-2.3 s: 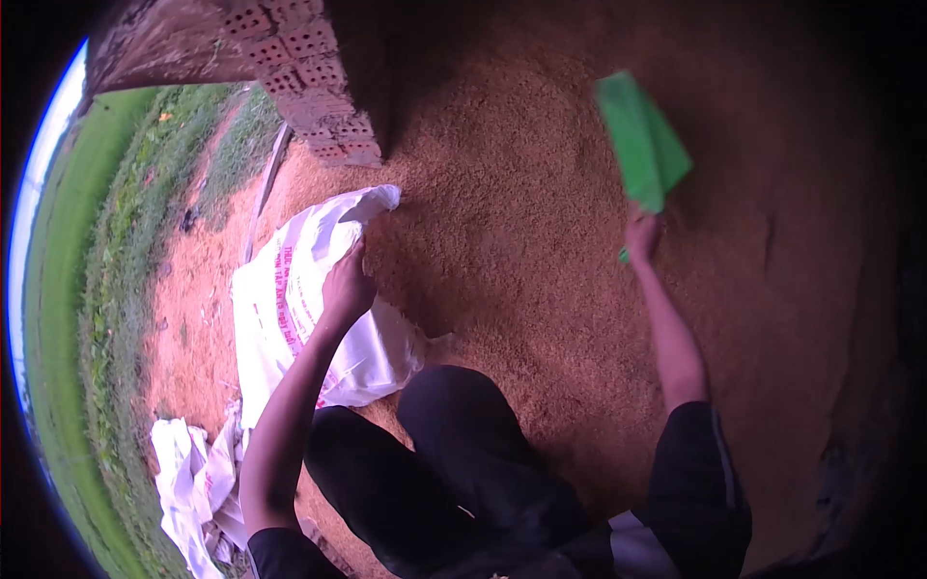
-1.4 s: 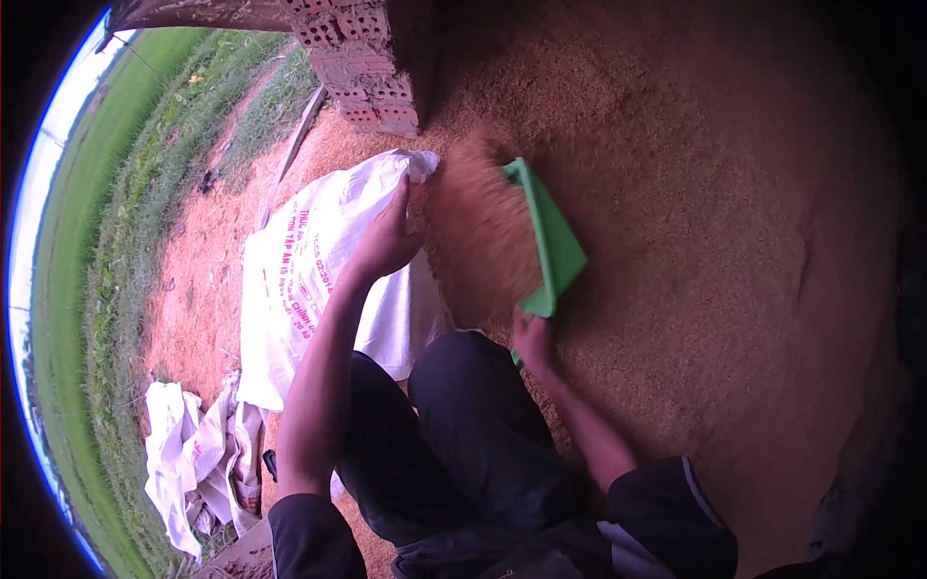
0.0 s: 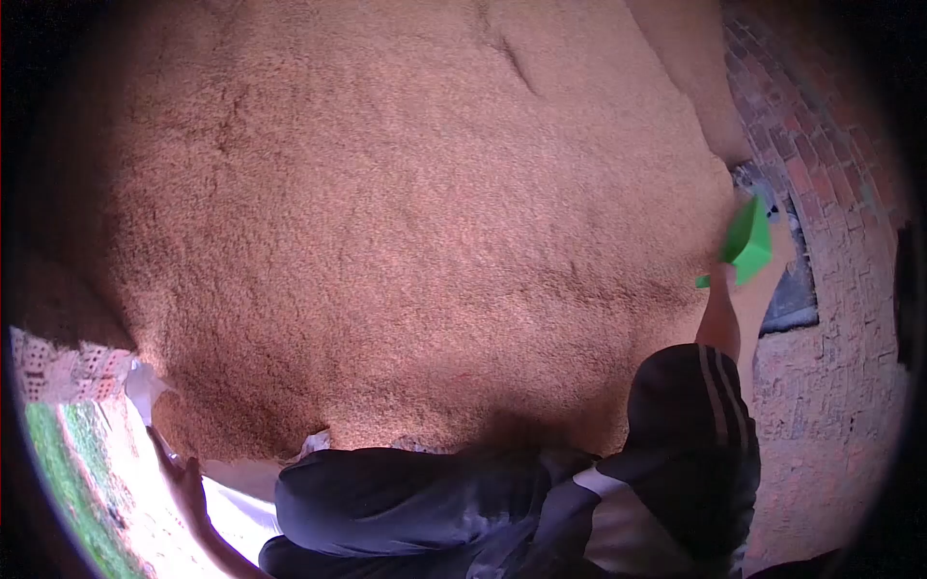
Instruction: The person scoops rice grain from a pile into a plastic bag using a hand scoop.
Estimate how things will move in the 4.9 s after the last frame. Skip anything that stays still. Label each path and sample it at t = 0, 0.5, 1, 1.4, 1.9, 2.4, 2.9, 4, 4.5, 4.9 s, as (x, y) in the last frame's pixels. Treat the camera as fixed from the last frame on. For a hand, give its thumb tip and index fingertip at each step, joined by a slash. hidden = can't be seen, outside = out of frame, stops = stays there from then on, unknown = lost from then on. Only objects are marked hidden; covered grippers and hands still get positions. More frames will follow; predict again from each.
green plastic scoop: (747, 242) (677, 188) (455, 151) (296, 306) (203, 443) (397, 178) (756, 334) (412, 222) (243, 382) (202, 426)
white woven sack with red print: (217, 499) (223, 504) (217, 504) (199, 522) (211, 524) (216, 509) (208, 486) (225, 506) (214, 521) (222, 511)
left hand: (186, 466)/(142, 420) (188, 450)/(151, 418) (195, 461)/(149, 427) (194, 460)/(142, 429) (171, 469)/(124, 462) (189, 478)/(144, 440) (179, 456)/(145, 421) (194, 460)/(147, 427) (198, 464)/(146, 436) (174, 478)/(127, 459)
right hand: (715, 257)/(720, 267) (629, 226)/(628, 236) (426, 234)/(433, 244) (323, 392)/(335, 394) (268, 477)/(266, 463) (424, 253)/(432, 252) (719, 349)/(722, 358) (413, 307)/(422, 315) (296, 444)/(302, 434) (270, 449)/(278, 442)

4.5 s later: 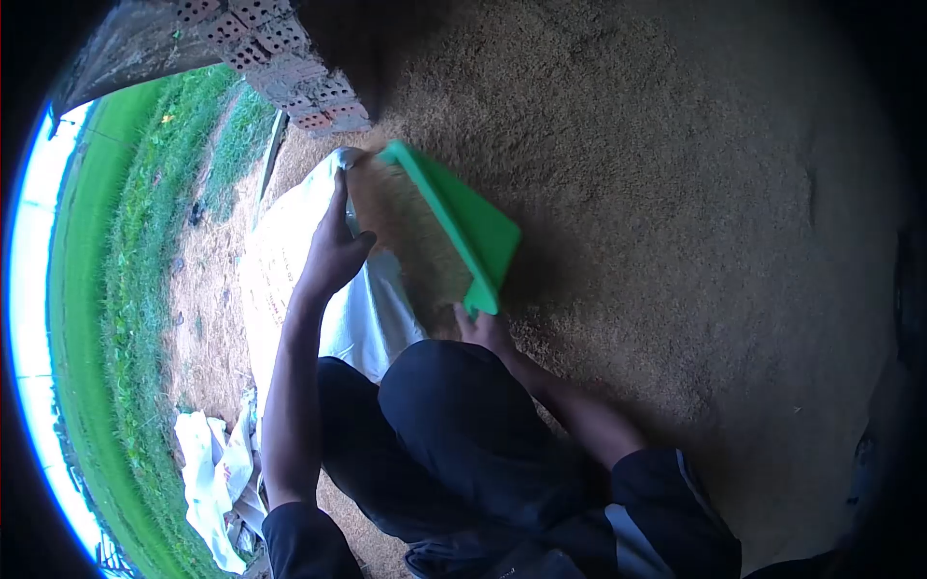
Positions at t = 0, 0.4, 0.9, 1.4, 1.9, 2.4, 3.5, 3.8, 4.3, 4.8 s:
green plastic scoop: (466, 224) (390, 220) (801, 367) (738, 549) (742, 468) (578, 239) (472, 149) (587, 90) (483, 177) (361, 212)
white woven sack with red print: (326, 289) (341, 290) (355, 287) (352, 276) (351, 286) (327, 278) (288, 294) (297, 289) (298, 292) (307, 309)
left hand: (371, 238)/(343, 177) (331, 228)/(300, 175) (359, 239)/(357, 172) (361, 235)/(363, 170) (367, 235)/(365, 172) (368, 239)/(348, 174) (344, 233)/(321, 176) (361, 236)/(347, 177) (360, 234)/(336, 173) (323, 220)/(280, 178)
right hand: (458, 306)/(469, 304) (427, 290)/(437, 291) (755, 400)/(753, 404) (707, 530)/(697, 537) (674, 464)/(660, 468) (532, 322)/(538, 328) (487, 259)/(495, 250) (568, 154)/(567, 168) (480, 264)/(487, 269) (396, 298)/(405, 298)

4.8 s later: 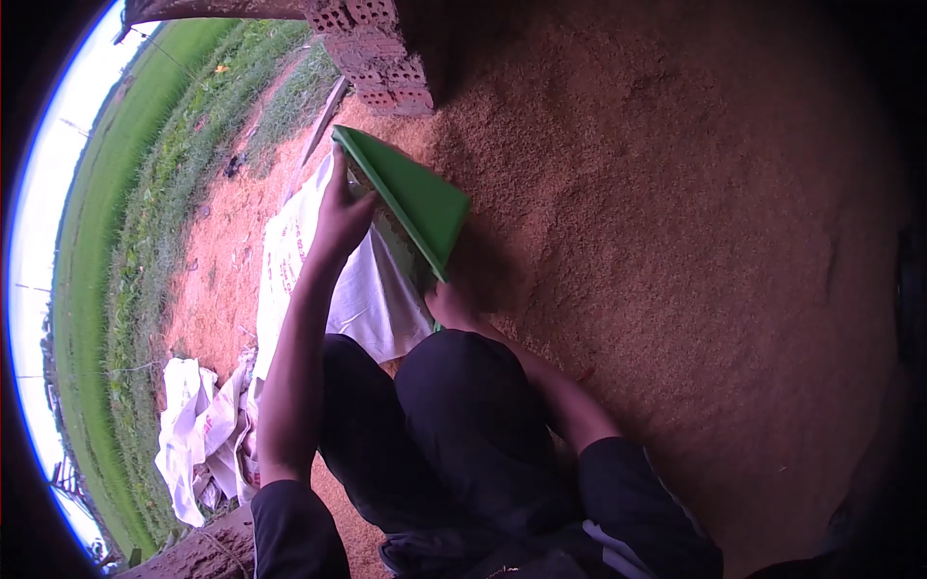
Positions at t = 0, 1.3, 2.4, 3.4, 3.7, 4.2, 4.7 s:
green plastic scoop: (413, 195) outside (589, 256) (431, 191) (466, 191) (468, 152) (607, 174)
white woven sack with red print: (345, 275) (387, 254) (375, 246) (343, 267) (345, 269) (328, 244) (326, 257)
left hand: (381, 191)/(346, 141) (406, 200)/(409, 153) (408, 209)/(401, 150) (322, 206)/(302, 154) (360, 193)/(325, 169) (445, 284)/(437, 278) (288, 283)/(291, 282)
right hand: (428, 286)/(438, 287) outside (528, 316)/(528, 327) (471, 265)/(474, 262) (485, 263)/(489, 265) (470, 238)/(476, 235) (592, 219)/(584, 224)

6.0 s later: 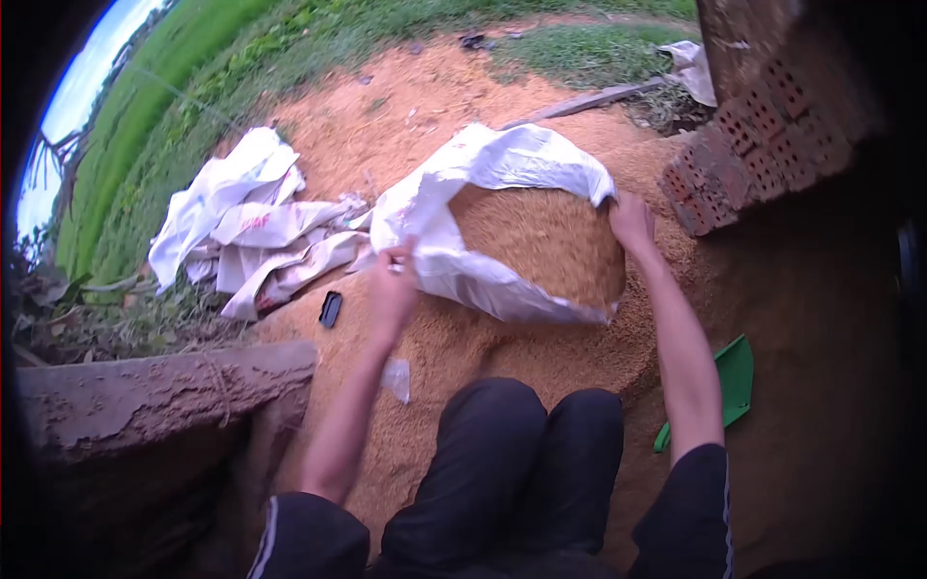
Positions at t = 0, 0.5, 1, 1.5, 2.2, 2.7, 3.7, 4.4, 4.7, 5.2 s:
green plastic scoop: (730, 382) (730, 382) (730, 382) (730, 382) (730, 382) (730, 382) (592, 542) (587, 464) (594, 457) (627, 401)
white woven sack with red print: (492, 224) (469, 241) outside (493, 228) (544, 257) (577, 287) (501, 318) (525, 352) (529, 343) (527, 338)
left hand: (414, 248)/(408, 258) (340, 287)/(333, 278) (92, 72)/(105, 96) (450, 393)/(447, 371) (532, 383)/(545, 367) (522, 335)/(524, 327) (533, 339)/(549, 313) (549, 349)/(582, 317) (558, 342)/(582, 312) (552, 343)/(581, 308)
right hand: (614, 196)/(615, 197) (625, 249)/(617, 241) outside (631, 368)/(632, 388) (580, 410)/(575, 417) (612, 355)/(615, 355) (594, 567)/(600, 566) (581, 463)/(588, 463) (590, 457)/(597, 458) (633, 409)/(638, 405)

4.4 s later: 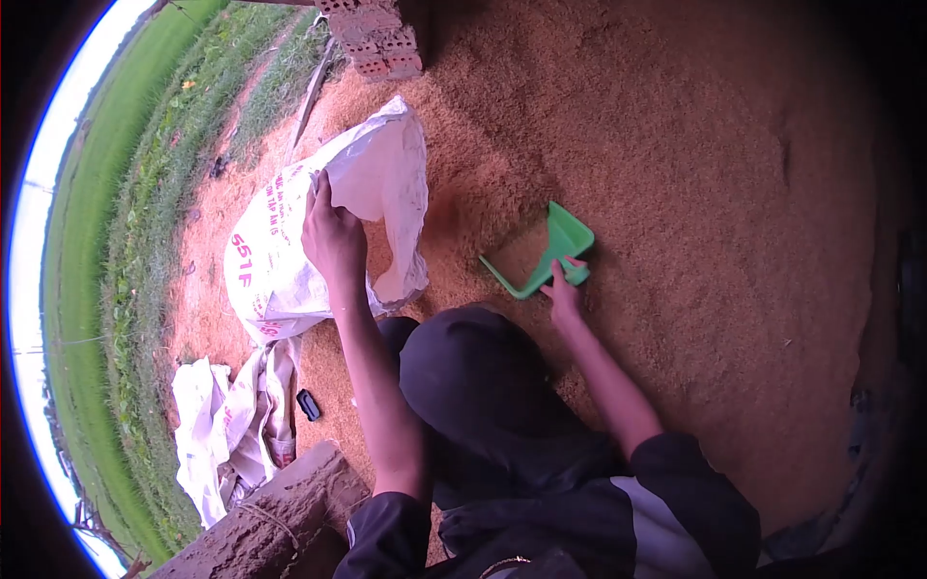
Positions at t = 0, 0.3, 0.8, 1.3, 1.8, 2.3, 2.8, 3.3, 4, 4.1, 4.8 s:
green plastic scoop: (542, 252) (536, 241) (512, 188) (543, 182) (380, 190) (447, 139) (803, 458) (742, 523) (713, 554) (718, 573) (747, 457)
white woven sack with red print: (326, 232) (324, 225) (323, 226) (304, 243) (288, 261) (309, 239) (362, 214) (383, 201) (383, 171) (391, 170) (362, 182)
left hand: (333, 211)/(322, 172) (336, 202)/(322, 171) (340, 208)/(322, 171) (346, 217)/(319, 170) (328, 213)/(285, 172) (320, 217)/(284, 180) (336, 181)/(304, 158) (354, 176)/(324, 153) (367, 172)/(341, 145) (382, 173)/(358, 145) (342, 174)/(321, 152)
right hand: (554, 264)/(563, 259) (551, 251)/(561, 247) (532, 189)/(535, 185) (596, 181)/(596, 173) (387, 157)/(384, 138) (523, 142)/(530, 136) (815, 486)/(819, 490) (687, 529)/(713, 527) (707, 535)/(702, 532) (702, 557)/(699, 554) (690, 462)/(682, 465)

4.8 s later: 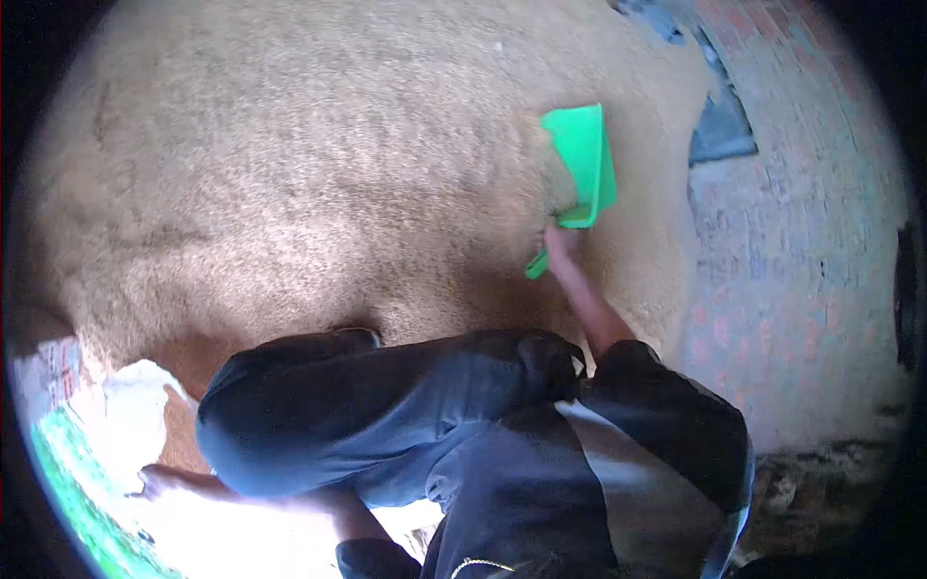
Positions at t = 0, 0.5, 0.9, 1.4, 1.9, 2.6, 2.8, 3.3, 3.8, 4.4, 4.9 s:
green plastic scoop: (581, 165) (268, 178) (186, 296) (145, 324) (132, 429) (235, 264) (282, 277) (257, 362) (230, 398) (177, 354) (169, 336)
white woven sack with red print: (152, 456) (165, 485) (174, 510) (190, 547) (199, 553) (187, 517) (195, 524) (199, 535) (190, 541) (194, 554) (192, 541)
left hand: (144, 474)/(127, 486) (151, 469)/(124, 474) (149, 483)/(120, 495) (158, 508)/(128, 518) (151, 500)/(124, 521) outside outside outside outside (204, 562)/(175, 547) (177, 496)/(139, 493)
right hand: (548, 217)/(545, 227) (299, 245)/(309, 254) (222, 338)/(232, 344) (175, 352)/(188, 354) (198, 432)/(201, 422) (279, 263)/(294, 268) (316, 266)/(332, 272) (276, 348)/(287, 345) (249, 405)/(256, 404) (198, 368)/(209, 373) (195, 330)/(207, 332)

